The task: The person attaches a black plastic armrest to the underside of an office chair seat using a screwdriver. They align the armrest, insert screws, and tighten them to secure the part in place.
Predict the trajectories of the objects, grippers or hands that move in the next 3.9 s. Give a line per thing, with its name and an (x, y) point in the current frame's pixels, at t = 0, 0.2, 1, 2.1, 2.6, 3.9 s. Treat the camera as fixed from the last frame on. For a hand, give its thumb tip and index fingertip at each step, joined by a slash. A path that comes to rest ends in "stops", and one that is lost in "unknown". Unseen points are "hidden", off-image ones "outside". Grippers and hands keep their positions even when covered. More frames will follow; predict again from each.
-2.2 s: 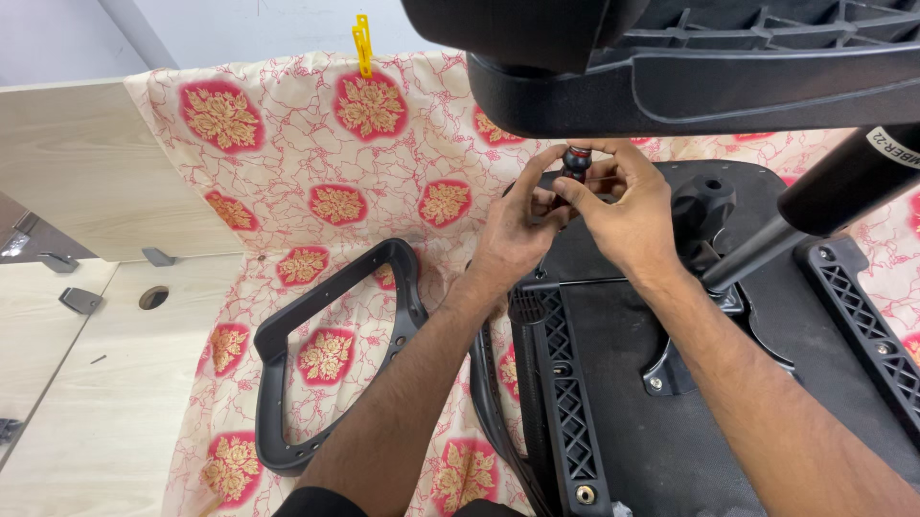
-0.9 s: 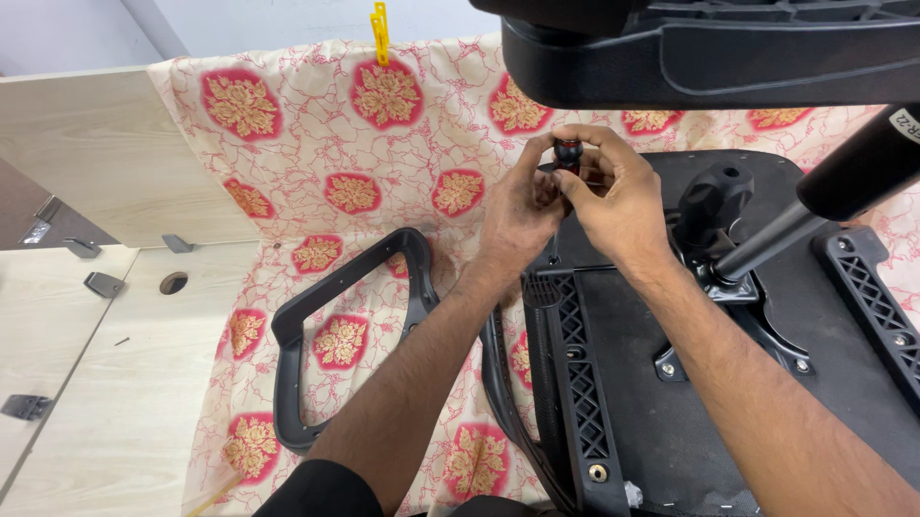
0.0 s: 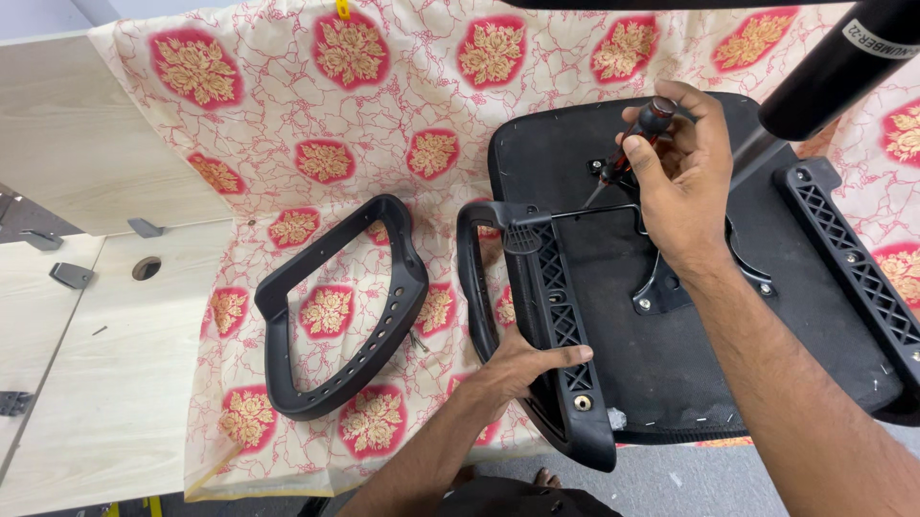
red and black screwdriver: (624, 155) (627, 160) (697, 198) (738, 294) (755, 295) (753, 289)
black plastic loop armrest: (535, 309) (535, 316) (559, 343) (546, 333) (549, 322) (574, 326)
black office chair seat with post: (683, 258) (683, 258) (683, 258) (700, 265) (735, 265) (744, 265)
left hand: (585, 361)/(547, 327) (590, 369)/(557, 321) (618, 391)/(582, 340) (524, 353)/(506, 365) (556, 372)/(512, 392) (557, 352)/(532, 351)
right hand: (631, 142)/(659, 98) (635, 142)/(666, 100) (724, 173)/(746, 137) (694, 180)/(695, 206) (710, 175)/(719, 203) (737, 173)/(754, 196)

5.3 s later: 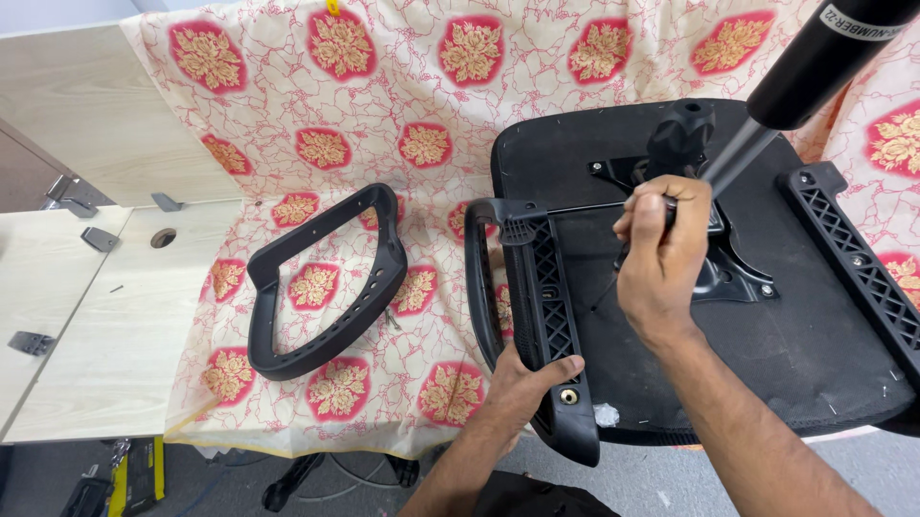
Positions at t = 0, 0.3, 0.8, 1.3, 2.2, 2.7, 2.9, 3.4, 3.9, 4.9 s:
red and black screwdriver: (624, 257) (625, 245) (613, 151) (565, 164) (558, 160) (547, 155) (557, 153) (556, 159) (565, 171) (562, 164)
left hand: (578, 363)/(557, 349) (576, 365)/(552, 346) (576, 363)/(547, 346) (577, 357)/(551, 359) (570, 356)/(550, 357) (569, 354)/(547, 357) (570, 351)/(550, 352) (565, 353)/(545, 345) stops
right hand: (653, 194)/(646, 199) (614, 223)/(633, 166) (620, 139)/(671, 78) (561, 157)/(582, 103) (556, 156)/(570, 99) (549, 125)/(566, 95) (566, 124)/(579, 92) (565, 123)/(564, 105) (567, 152)/(601, 156) (562, 166)/(587, 169)

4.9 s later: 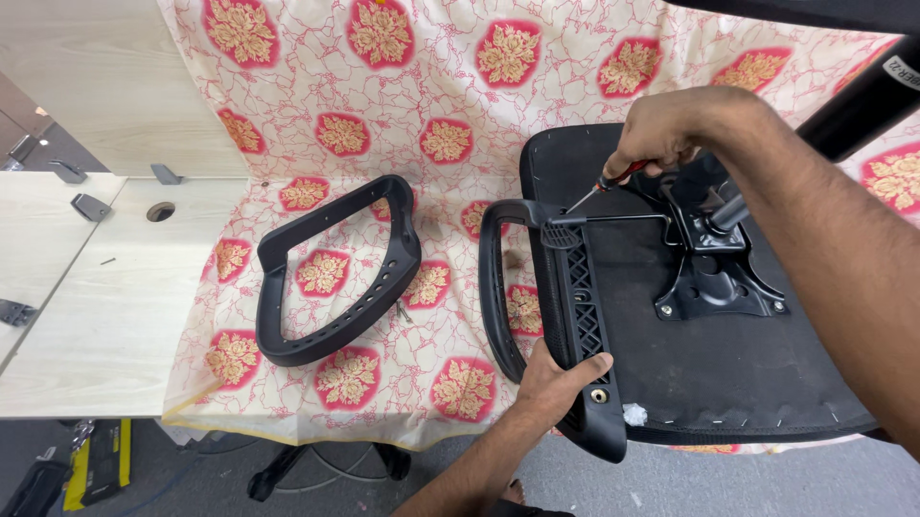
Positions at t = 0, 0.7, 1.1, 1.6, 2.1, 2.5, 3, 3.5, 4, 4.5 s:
red and black screwdriver: (615, 177) (608, 197) (628, 192) (631, 182) (632, 171) (629, 162) (617, 159) (604, 155) stops
black plastic loop armrest: (556, 309) (559, 311) (572, 323) (566, 316) (575, 324) (573, 326) (575, 328) (571, 327) stops
left hand: (606, 358)/(577, 350) (611, 361)/(556, 333) (623, 370)/(587, 339) (611, 323)/(558, 337) (635, 334)/(558, 342) (633, 336)/(551, 346) (634, 336)/(552, 343) (630, 333)/(551, 341) (631, 331)/(548, 339) (629, 329)/(546, 334)
right hand: (616, 179)/(639, 184) (601, 187)/(622, 188) (636, 127)/(640, 128) (646, 129)/(667, 123) (624, 129)/(673, 118) (637, 130)/(661, 101) (613, 124)/(633, 95) (606, 123)/(617, 89) (608, 128)/(624, 86) (596, 119)/(620, 86)

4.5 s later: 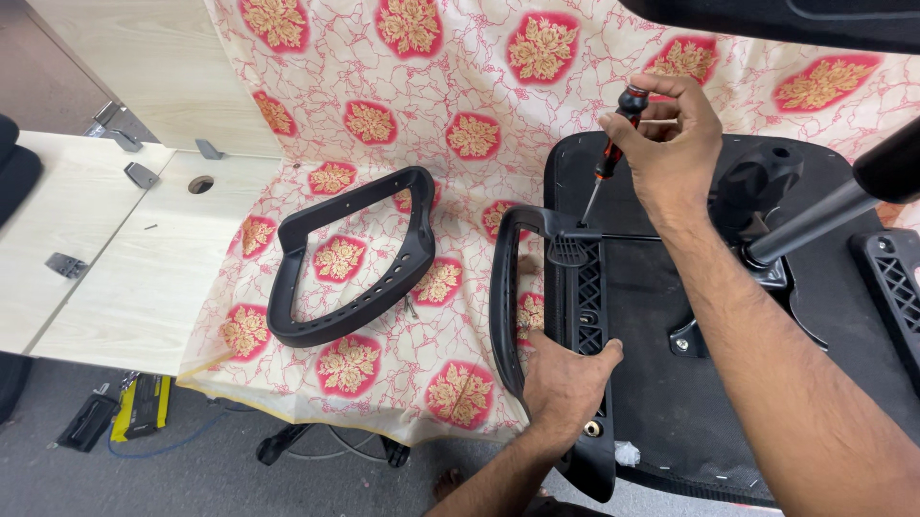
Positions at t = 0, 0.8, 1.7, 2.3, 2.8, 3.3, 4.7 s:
red and black screwdriver: (609, 155) (620, 160) (563, 159) (602, 152) (622, 155) stops
right hand: (606, 121)/(635, 85) (624, 123)/(657, 89) (538, 130)/(552, 97) (586, 111)/(622, 85) (635, 128)/(665, 89) (629, 131)/(678, 100) (628, 121)/(652, 92)

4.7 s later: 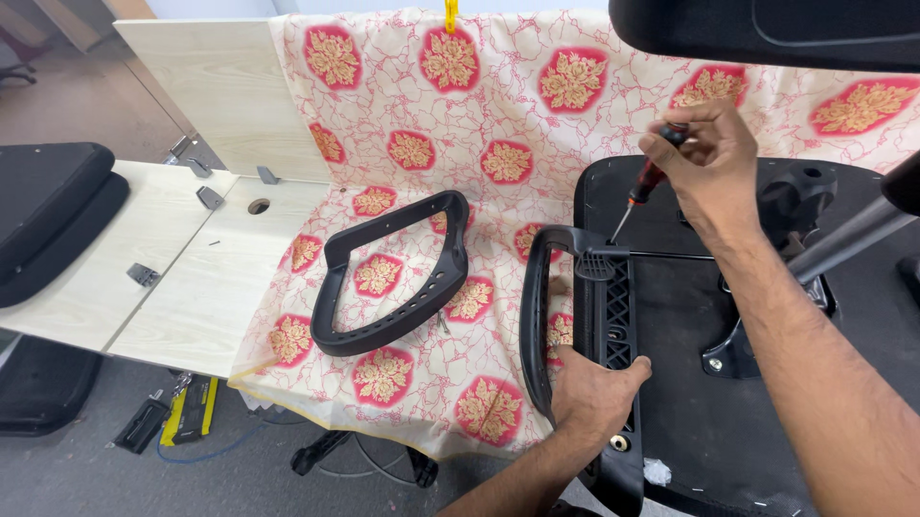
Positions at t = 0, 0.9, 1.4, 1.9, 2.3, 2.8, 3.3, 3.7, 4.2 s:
red and black screwdriver: (644, 181) (665, 198) (870, 386) outside outside outside outside outside outside
black plastic loop armrest: (591, 350) (599, 348) (587, 341) (588, 340) (578, 339) (582, 327) (583, 341) (585, 349) (612, 388)
black office chair seat with post: (781, 323) (781, 323) (781, 323) (771, 328) (765, 325) (759, 330) (758, 328) (765, 328) (755, 327)
left hand: (648, 366)/(570, 362) (656, 369)/(577, 363) (646, 364)/(575, 364) (620, 346)/(594, 358) (589, 309)/(559, 313) (581, 214)/(562, 205) (619, 205)/(594, 214) (624, 214)/(605, 218) (605, 243)/(578, 247)
right hand: (646, 146)/(668, 120) (680, 172)/(694, 147) (843, 317)/(882, 308) (690, 454)/(694, 510) (709, 453)/(702, 460) (715, 486)/outside (732, 467)/(707, 503) (741, 474)/(720, 505) (819, 505)/outside

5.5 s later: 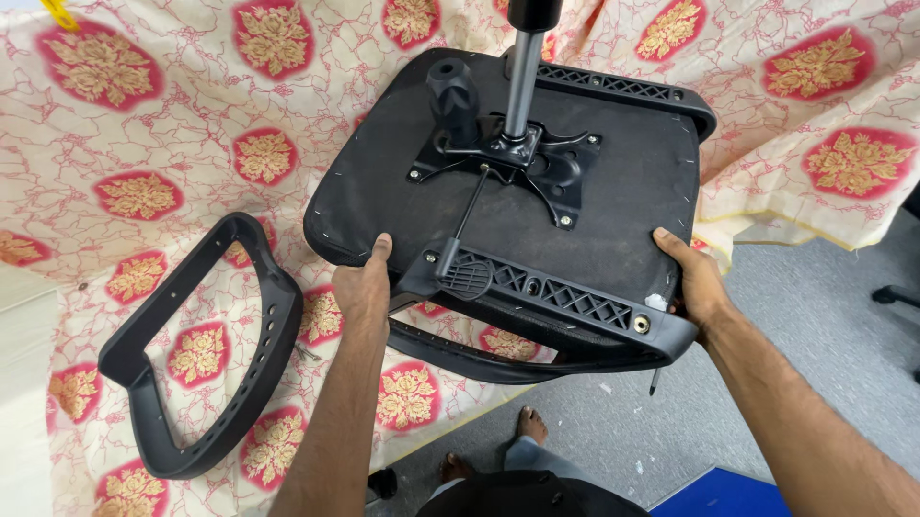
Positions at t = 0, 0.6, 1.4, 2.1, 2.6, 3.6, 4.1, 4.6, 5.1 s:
red and black screwdriver: (663, 359) (665, 376) (672, 376) (647, 487) (594, 425) (602, 395) (602, 399) (602, 399) (594, 395)
black plastic loop armrest: (526, 313) (536, 317) (534, 317) (537, 316) (540, 318) (566, 310) (565, 315) stops
black office chair seat with post: (510, 187) (516, 192) (512, 195) (511, 189) (527, 192) (536, 182) (531, 185) (531, 190) (527, 194)
left hand: (386, 237)/(378, 249) (393, 243)/(379, 268) (425, 276)/(377, 278) (433, 276)/(364, 292) (479, 301)/(476, 315) (568, 278)/(549, 282) (558, 291)/(546, 297) (436, 271)/(476, 286) (458, 280)/(475, 278)
right hand: (659, 232)/(648, 258) (662, 246)/(650, 256) (677, 249)/(677, 267) (594, 347)/(587, 374) (633, 301)/(577, 336) (653, 303)/(631, 316) (650, 308)/(633, 322) (648, 313)/(634, 325) (655, 313)/(636, 324)

